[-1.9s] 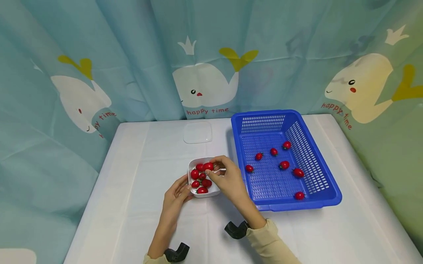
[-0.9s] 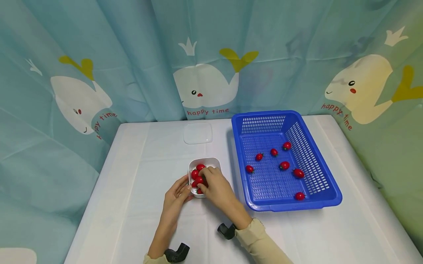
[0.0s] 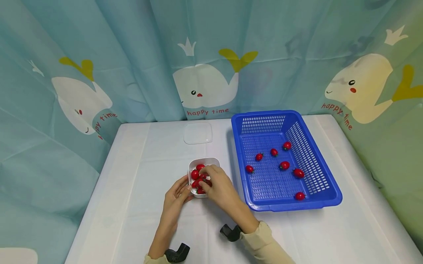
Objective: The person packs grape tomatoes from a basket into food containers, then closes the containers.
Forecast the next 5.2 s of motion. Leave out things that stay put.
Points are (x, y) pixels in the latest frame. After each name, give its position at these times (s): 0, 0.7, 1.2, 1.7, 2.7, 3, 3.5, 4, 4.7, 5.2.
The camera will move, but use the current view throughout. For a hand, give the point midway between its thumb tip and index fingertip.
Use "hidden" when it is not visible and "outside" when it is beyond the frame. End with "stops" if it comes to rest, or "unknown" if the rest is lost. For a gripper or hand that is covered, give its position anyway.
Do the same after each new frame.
red grape tomato: (284, 166) (284, 166) (284, 166) (284, 166) (284, 166) (285, 166) (281, 167) (279, 164) (271, 152) (255, 156)
right hand: (200, 179) (224, 161) (248, 151) (268, 150) (284, 161) (284, 165) (282, 168) (281, 167) (273, 154) (258, 158)

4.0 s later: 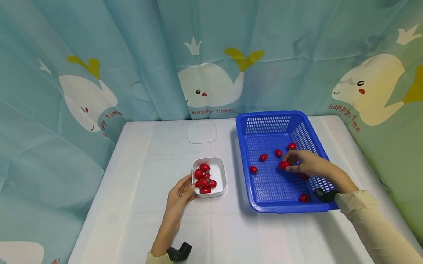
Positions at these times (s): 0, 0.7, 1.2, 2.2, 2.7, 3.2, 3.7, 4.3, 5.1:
red grape tomato: (284, 165) (276, 153) (260, 157) (222, 163) (209, 163) (204, 167) stops
right hand: (285, 168) (278, 155) (262, 159) (222, 166) (208, 164) (204, 167) (204, 170) (205, 168) (206, 167)

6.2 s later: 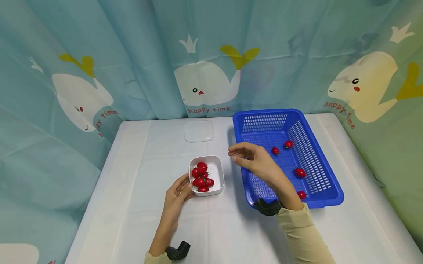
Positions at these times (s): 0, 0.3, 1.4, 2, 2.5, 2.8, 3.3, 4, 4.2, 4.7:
red grape tomato: (260, 155) (260, 155) (260, 155) (260, 157) (259, 159) (259, 159) (255, 156) (245, 155) (238, 159) (225, 159)
right hand: (231, 155) (247, 146) (262, 149) (263, 155) (261, 161) (260, 161) (257, 157) (246, 157) (239, 160) (226, 162)

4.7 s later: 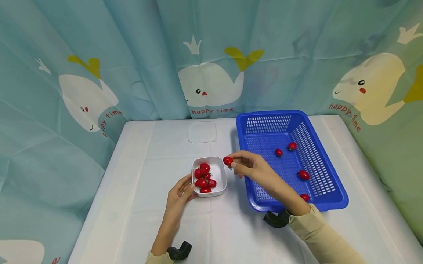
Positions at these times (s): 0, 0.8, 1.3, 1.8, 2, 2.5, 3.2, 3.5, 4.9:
red grape tomato: (228, 161) (210, 168) (200, 173) (200, 174) (199, 175) stops
right hand: (229, 163) (209, 169) (202, 173) (202, 177) (202, 176) (204, 178) (209, 177) (214, 178) (289, 143)

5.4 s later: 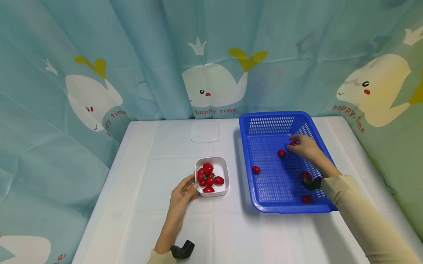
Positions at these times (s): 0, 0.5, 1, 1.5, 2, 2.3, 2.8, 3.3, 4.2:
red grape tomato: (293, 145) (295, 146) (294, 148) (291, 151) (284, 149) (281, 148) (273, 143) (265, 142) (230, 157)
right hand: (290, 143) (293, 145) (292, 151) (289, 153) (286, 148) (283, 145) (277, 142) (267, 142) (231, 156)

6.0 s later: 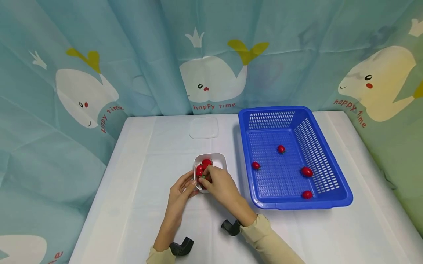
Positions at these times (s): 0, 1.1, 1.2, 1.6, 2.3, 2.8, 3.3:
right hand: (201, 179) (227, 168) (231, 168) (253, 166) (293, 163) (304, 170) (300, 176)

